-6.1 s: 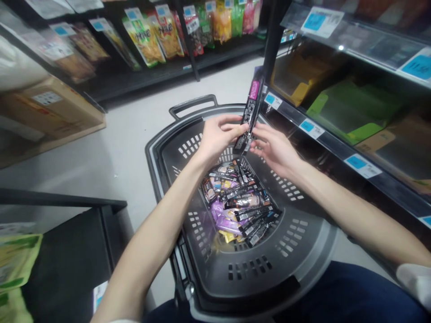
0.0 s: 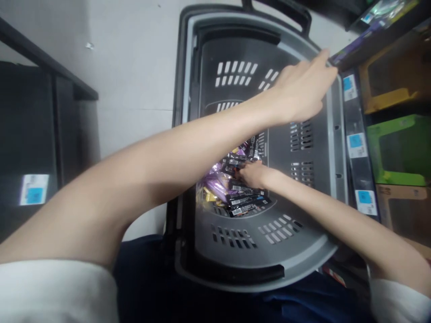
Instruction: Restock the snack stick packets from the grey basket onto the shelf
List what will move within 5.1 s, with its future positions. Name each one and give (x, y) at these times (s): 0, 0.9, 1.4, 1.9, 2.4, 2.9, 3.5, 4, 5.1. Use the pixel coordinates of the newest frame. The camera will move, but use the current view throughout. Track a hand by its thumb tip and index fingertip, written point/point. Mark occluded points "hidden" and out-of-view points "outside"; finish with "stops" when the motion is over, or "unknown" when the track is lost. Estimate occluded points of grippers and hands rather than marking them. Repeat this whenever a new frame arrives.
black and orange stick packet: hidden (230, 160) (280, 111) (379, 32) (398, 39) (336, 24) (336, 51) (322, 56) (330, 59)
left hand: (304, 92)/(319, 96) (314, 94)/(306, 92) (327, 50)/(327, 55) (355, 68)/(351, 62) (362, 66)/(348, 45) outside outside/(355, 2) outside/(339, 7) (328, 57)/(331, 32)
right hand: (242, 180)/(237, 180) (236, 175)/(232, 166) (287, 120)/(282, 111) (375, 47)/(378, 43) (396, 38)/(374, 58) (362, 54)/(337, 66) (341, 58)/(318, 75) (325, 68)/(320, 77) (331, 69)/(329, 72)

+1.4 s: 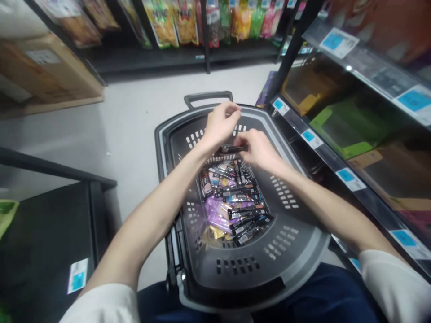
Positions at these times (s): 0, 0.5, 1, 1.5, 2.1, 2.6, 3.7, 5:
black and orange stick packet: (234, 149) (256, 99) (265, 100) (231, 106) (237, 116) (233, 120) (241, 116) (256, 120)
left hand: (239, 112)/(243, 112) (254, 118)/(251, 115) (255, 117)/(245, 109) (228, 81)/(228, 87) (238, 93)/(234, 95) (231, 92)/(229, 99) (240, 116)/(235, 105) (247, 123)/(253, 132)
right hand: (241, 152)/(235, 148) (260, 104)/(263, 100) (261, 102)/(264, 108) (254, 111)/(252, 114) (236, 123)/(238, 128) (237, 126)/(238, 129) (245, 121)/(246, 121) (243, 131)/(247, 128)

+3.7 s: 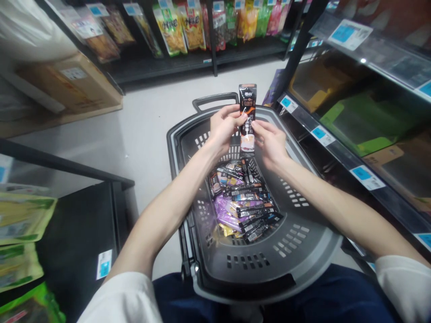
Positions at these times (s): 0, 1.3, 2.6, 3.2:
black and orange stick packet: (248, 118) (263, 121) (277, 137) (313, 169)
left hand: (246, 117)/(241, 107) (254, 124)/(260, 132) (268, 120)/(266, 117) (273, 132)/(274, 127)
right hand: (251, 122)/(253, 122) (249, 132)/(253, 128) (282, 148)/(274, 134) (314, 173)/(315, 171)

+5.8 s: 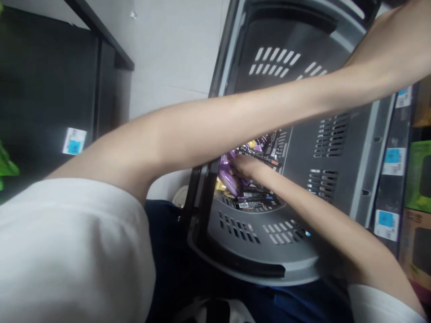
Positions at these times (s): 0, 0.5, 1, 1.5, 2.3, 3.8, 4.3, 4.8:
purple stick packet: (232, 161) (347, 128) outside outside outside outside (430, 90) (419, 91)
right hand: (235, 169)/(233, 168) (335, 134)/(340, 120) outside outside outside outside outside (428, 100)/(421, 104)

